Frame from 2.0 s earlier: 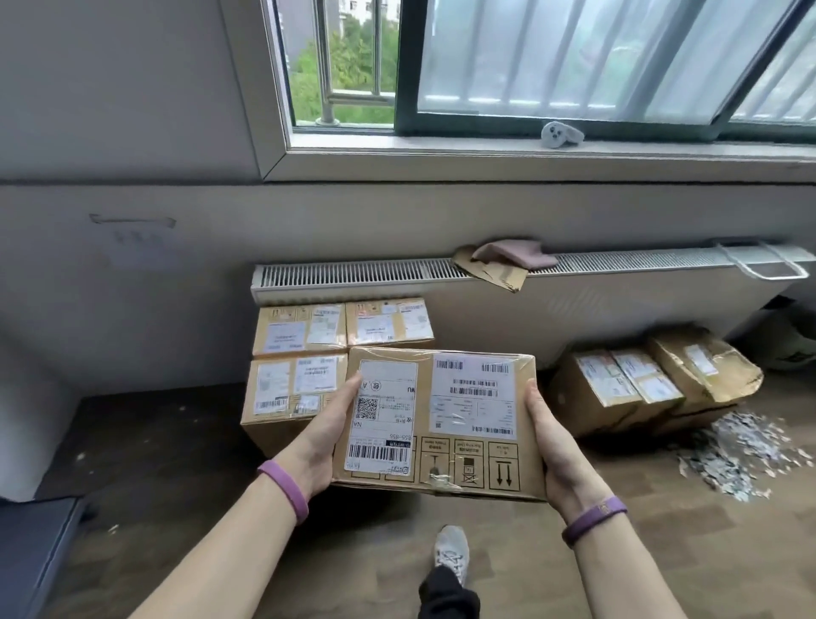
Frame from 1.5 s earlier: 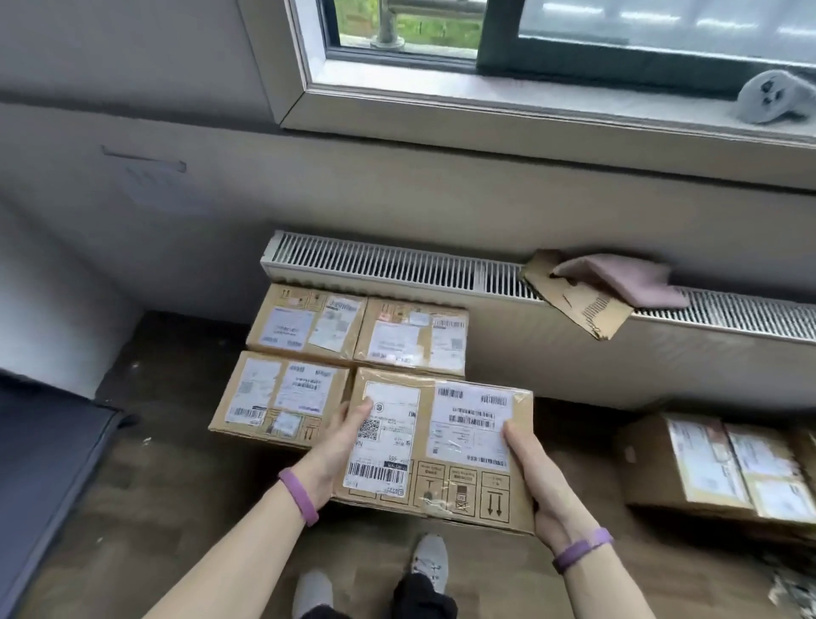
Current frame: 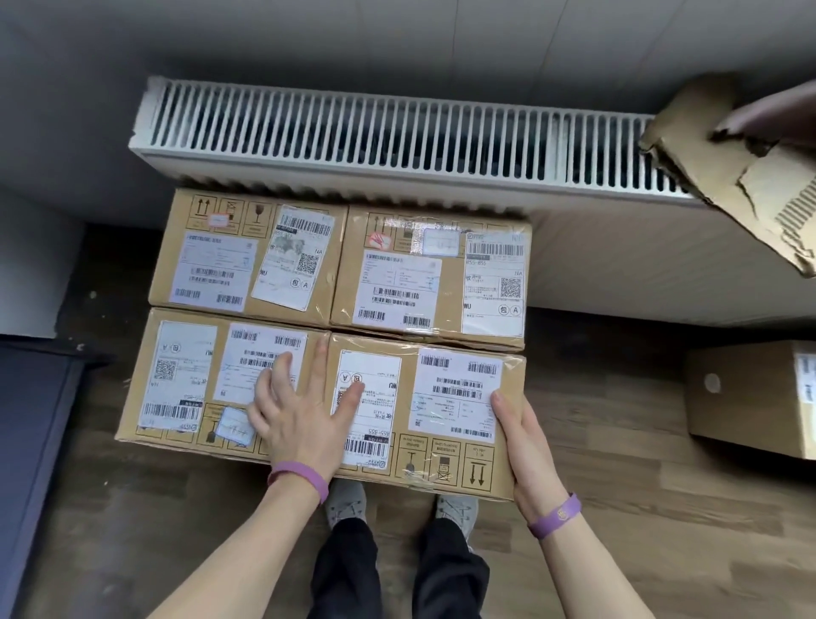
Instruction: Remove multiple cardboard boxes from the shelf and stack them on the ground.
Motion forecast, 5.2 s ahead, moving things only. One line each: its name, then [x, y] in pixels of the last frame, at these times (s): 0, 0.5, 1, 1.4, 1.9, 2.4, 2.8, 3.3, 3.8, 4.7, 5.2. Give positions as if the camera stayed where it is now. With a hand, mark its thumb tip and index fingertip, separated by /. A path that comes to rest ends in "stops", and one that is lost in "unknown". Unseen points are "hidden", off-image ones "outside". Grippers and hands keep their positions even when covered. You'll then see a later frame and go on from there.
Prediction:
cardboard box with two white labels and handling symbols: [422, 415] [417, 422] [425, 439] stops
left hand: [356, 380]/[316, 341] [345, 395]/[313, 354] [175, 365]/[228, 351] unknown
right hand: [488, 393]/[483, 378] [485, 397]/[499, 383] [502, 357]/[487, 335] unknown

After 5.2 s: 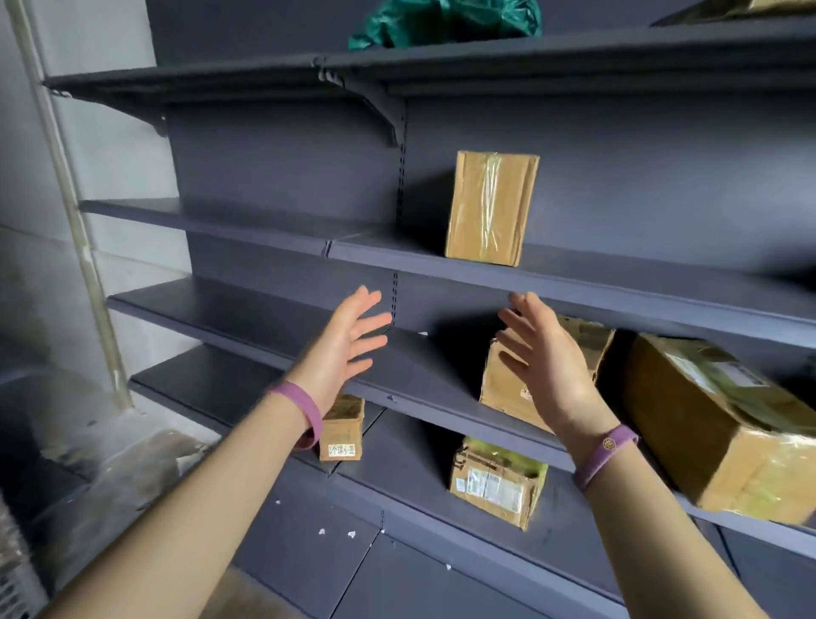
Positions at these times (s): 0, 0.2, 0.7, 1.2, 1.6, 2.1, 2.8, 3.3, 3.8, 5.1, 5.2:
narrow taped cardboard box with a frayed corner: [491, 208] [491, 208] [491, 208] [489, 216] [460, 226] [427, 332] outside hidden hidden hidden hidden
left hand: [360, 287]/[383, 288] [404, 246]/[420, 249] [443, 183]/[442, 193] [439, 183]/[468, 196] [383, 224]/[419, 226] [352, 300]/[383, 335] outside unknown
right hand: [522, 297]/[506, 295] [558, 250]/[542, 246] [543, 189]/[537, 195] [524, 184]/[502, 201] [489, 223]/[461, 223] [450, 325]/[451, 326] unknown

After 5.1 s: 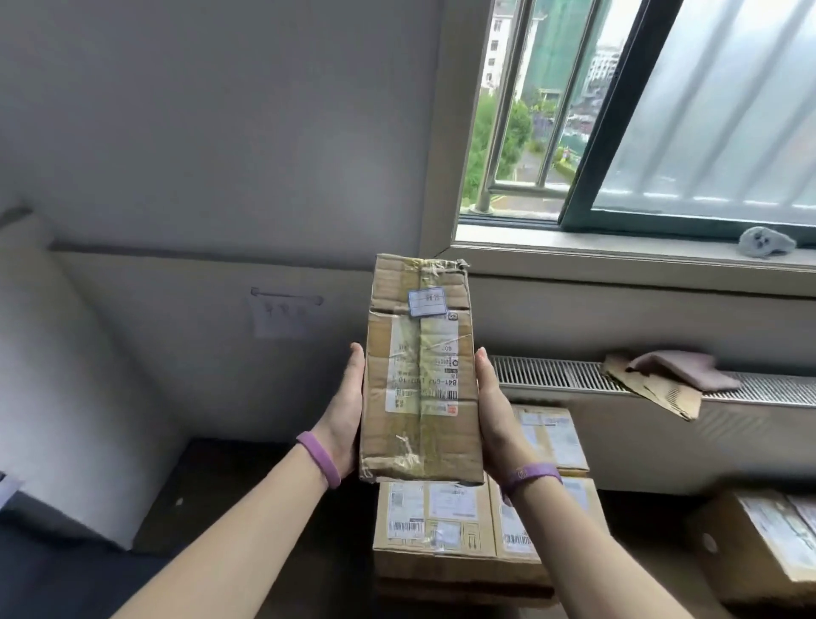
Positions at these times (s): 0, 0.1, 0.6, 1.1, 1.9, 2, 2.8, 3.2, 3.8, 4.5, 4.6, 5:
narrow taped cardboard box with a frayed corner: [422, 370] [420, 363] [415, 423] [416, 421] [414, 407] [414, 407] [414, 407] hidden hidden hidden hidden hidden
left hand: [359, 343]/[419, 366] [369, 341]/[417, 361] [383, 398]/[400, 420] [385, 404]/[401, 422] [376, 375]/[373, 391] [368, 362]/[366, 373] outside unknown
right hand: [473, 350]/[442, 362] [466, 348]/[442, 359] [447, 413]/[435, 417] [445, 410]/[433, 415] [445, 377]/[444, 374] [444, 356]/[441, 354] outside unknown

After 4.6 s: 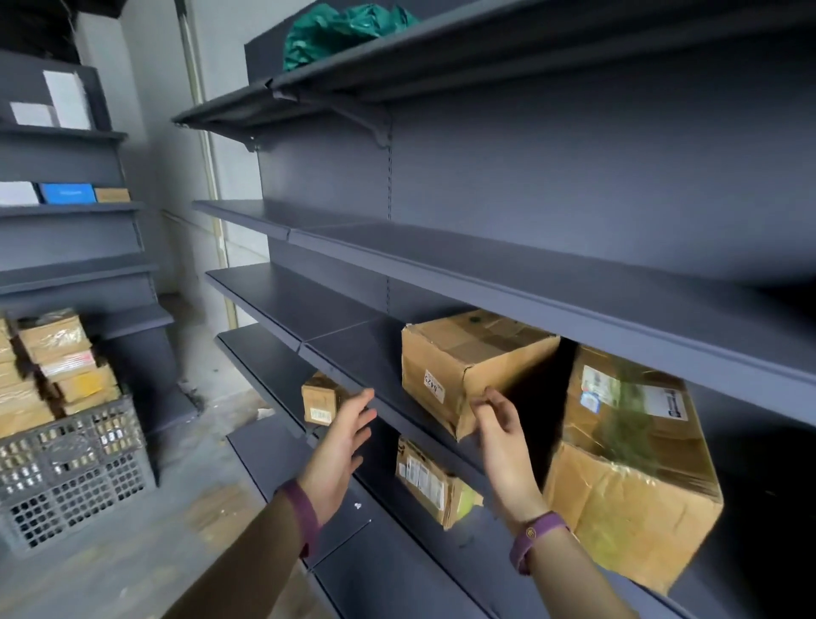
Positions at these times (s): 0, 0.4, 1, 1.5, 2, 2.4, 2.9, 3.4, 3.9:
worn corrugated cardboard box with a 6425 sticker: [474, 368] [474, 368] [454, 369] [417, 375] [330, 441] [321, 460] [312, 483] [308, 481] [317, 498]
left hand: [376, 390]/[377, 384] [387, 341]/[389, 346] [423, 319]/[439, 336] [377, 331]/[396, 348] [287, 438]/[305, 443] [270, 451]/[284, 458] [256, 425]/[277, 423] [247, 433]/[284, 454] [278, 435]/[305, 476]
right hand: [473, 399]/[480, 384] [498, 371]/[509, 367] [493, 354]/[487, 356] [446, 372]/[446, 371] [264, 455]/[328, 432] [272, 498]/[313, 477] [328, 546]/[331, 536] [328, 544]/[335, 541] [302, 513]/[343, 502]

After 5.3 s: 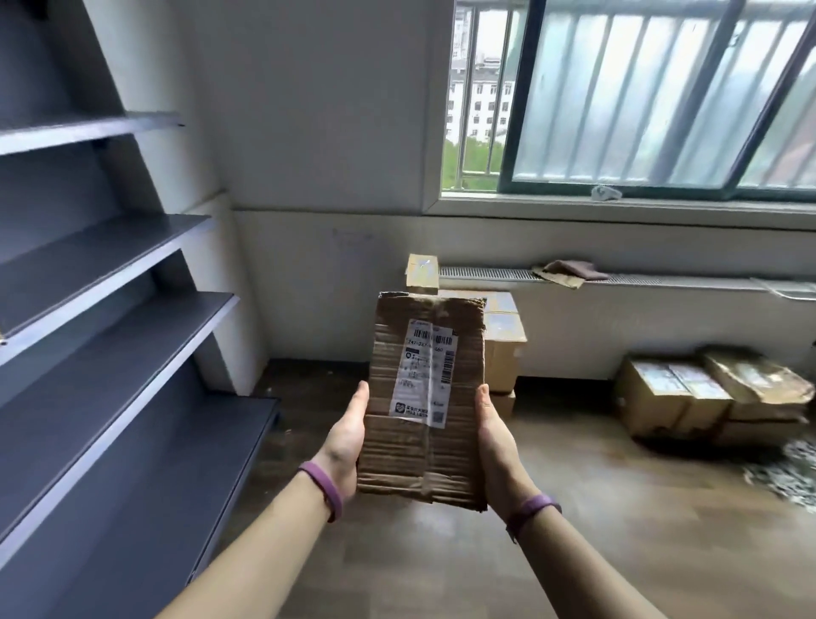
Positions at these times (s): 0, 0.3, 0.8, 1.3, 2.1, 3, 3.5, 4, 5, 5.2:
worn corrugated cardboard box with a 6425 sticker: [425, 400] [455, 339] [453, 276] [459, 231] [469, 252] [455, 269] [454, 270] [459, 245] hidden hidden
left hand: [362, 381]/[409, 409] [401, 329]/[437, 353] [416, 271]/[441, 289] [433, 226]/[452, 241] [450, 248]/[448, 258] [440, 268]/[429, 268] [441, 268]/[428, 269] [432, 226]/[435, 229] [260, 244]/[250, 251] [215, 281]/[201, 288]
right hand: [474, 386]/[443, 392] [493, 330]/[468, 336] [479, 272]/[470, 277] [482, 232]/[474, 238] [484, 251]/[477, 255] [468, 269]/[464, 269] [465, 267]/[466, 274] [458, 223]/[457, 224] [280, 238]/[263, 244] [242, 273]/[217, 284]

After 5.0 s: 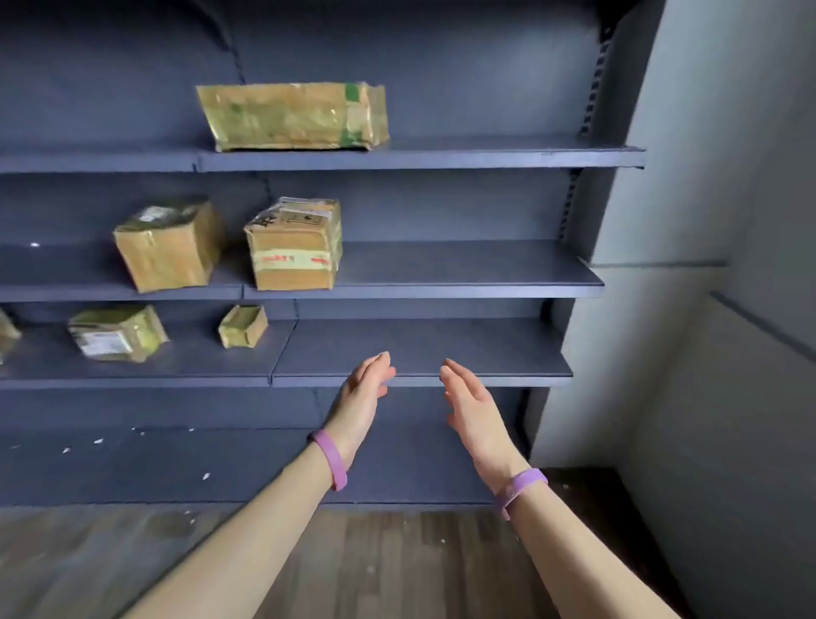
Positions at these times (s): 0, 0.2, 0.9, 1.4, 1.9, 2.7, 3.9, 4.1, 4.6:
long cardboard box with yellowish tape and a white label: [170, 244] [170, 244] [170, 244] [170, 244] [170, 244] [180, 250] [95, 306] [109, 308] [207, 361]
left hand: [383, 354]/[394, 352] [233, 351]/[250, 347] outside outside/[15, 282] [88, 227]/[95, 230] [129, 216]/[151, 225] outside/[31, 304] [13, 321]/[48, 300] [145, 346]/[170, 336]
right hand: [440, 369]/[440, 357] [292, 366]/[300, 355] outside [82, 259]/[83, 252] [197, 226]/[197, 222] [187, 208]/[179, 222] [102, 337]/[107, 309] [105, 340]/[121, 313] [122, 419]/[175, 373]

